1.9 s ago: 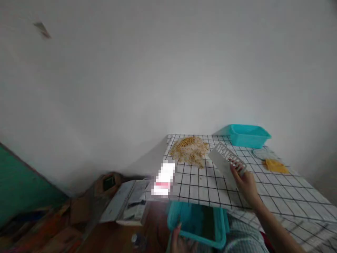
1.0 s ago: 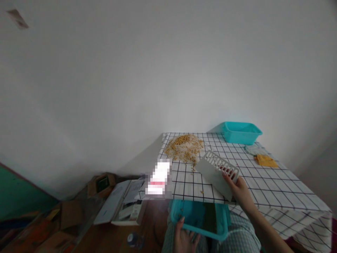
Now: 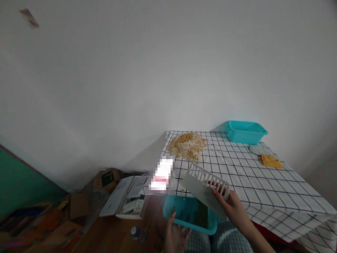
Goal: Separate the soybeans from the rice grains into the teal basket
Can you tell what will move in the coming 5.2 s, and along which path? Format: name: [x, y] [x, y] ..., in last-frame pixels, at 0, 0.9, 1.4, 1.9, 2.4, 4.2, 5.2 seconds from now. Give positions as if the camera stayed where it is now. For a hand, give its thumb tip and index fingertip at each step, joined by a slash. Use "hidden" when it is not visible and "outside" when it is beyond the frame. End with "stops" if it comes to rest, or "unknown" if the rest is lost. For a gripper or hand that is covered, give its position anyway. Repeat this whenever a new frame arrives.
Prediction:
white slotted plastic scraper: [205, 188] [215, 161] [216, 163] [215, 166] [216, 169] [215, 170] [210, 169]
right hand: [214, 191]/[208, 184] [222, 166]/[221, 172] [221, 168]/[220, 170] [219, 168]/[217, 163] [221, 171]/[218, 166] [220, 172]/[217, 168] [217, 171]/[213, 167]

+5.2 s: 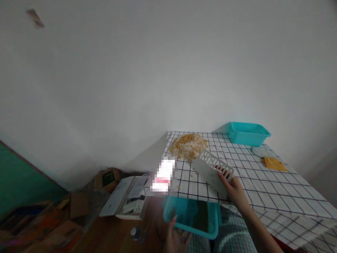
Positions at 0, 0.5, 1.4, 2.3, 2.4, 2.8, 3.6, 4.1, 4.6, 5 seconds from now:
white slotted plastic scraper: [213, 171] [212, 171] [214, 170] [210, 171] [208, 171] [202, 175] [217, 166] [213, 159] [212, 162] [211, 149]
right hand: [219, 173]/[215, 169] [219, 173]/[215, 169] [221, 171]/[216, 166] [217, 172]/[212, 167] [216, 172]/[211, 168] [210, 175]/[205, 172] [225, 168]/[221, 165] [222, 157]/[218, 157] [220, 159]/[216, 160] [218, 149]/[215, 147]

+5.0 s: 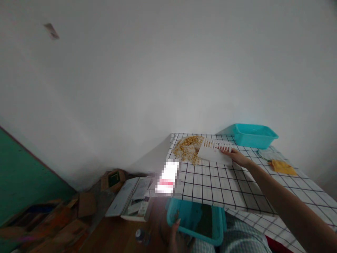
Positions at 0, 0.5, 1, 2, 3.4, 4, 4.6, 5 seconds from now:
white slotted plastic scraper: [215, 151] [220, 150] [220, 159] [219, 160] [219, 161] [219, 163] stops
right hand: [222, 151]/[219, 149] [227, 150]/[225, 148] [227, 159]/[225, 157] [225, 160]/[222, 158] [226, 161]/[223, 159] [226, 163]/[223, 161] stops

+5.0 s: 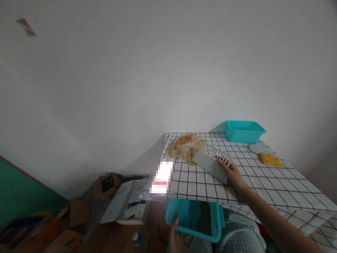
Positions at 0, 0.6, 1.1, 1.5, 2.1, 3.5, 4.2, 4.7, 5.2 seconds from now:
white slotted plastic scraper: [212, 162] [212, 163] [212, 163] [212, 165] [214, 167] [210, 169] [210, 169] [209, 171] [204, 171]
right hand: [219, 161]/[216, 159] [218, 162]/[215, 161] [219, 162]/[217, 161] [218, 163]/[215, 162] [222, 166]/[218, 164] [217, 170]/[214, 164] [217, 168]/[213, 164] [217, 170]/[213, 166] [212, 170]/[208, 168]

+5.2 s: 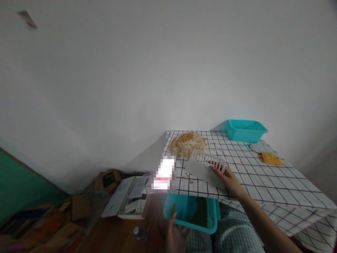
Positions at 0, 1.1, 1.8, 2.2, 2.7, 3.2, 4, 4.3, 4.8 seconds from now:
white slotted plastic scraper: [206, 169] [207, 167] [213, 144] [210, 150] [211, 152] stops
right hand: [213, 168]/[209, 166] [216, 164]/[211, 163] [218, 144]/[216, 142] [216, 149]/[214, 147] [217, 150]/[215, 149] [216, 151]/[215, 150] [216, 151]/[214, 150] [216, 151]/[214, 151] [219, 151]/[217, 150]

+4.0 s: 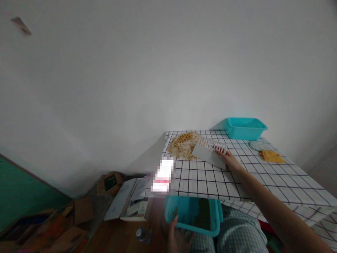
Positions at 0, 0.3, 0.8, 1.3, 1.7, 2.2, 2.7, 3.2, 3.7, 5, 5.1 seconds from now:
white slotted plastic scraper: [210, 152] [209, 153] [212, 152] [212, 155] [212, 156] [216, 159] [218, 165] [224, 171] [212, 185] [210, 160] [209, 160]
teal basket with dark contents: [193, 214] [193, 214] [193, 215] [193, 215] [194, 215] [196, 216] [198, 214] [200, 214] [198, 214] [194, 213] [195, 213]
right hand: [215, 150]/[213, 149] [215, 151]/[213, 151] [218, 150]/[216, 149] [218, 153]/[216, 153] [219, 153]/[216, 153] [223, 156]/[221, 156] [225, 164]/[222, 162] [231, 174]/[228, 168] [220, 185]/[216, 180] [218, 158]/[214, 158] [217, 158]/[213, 157]

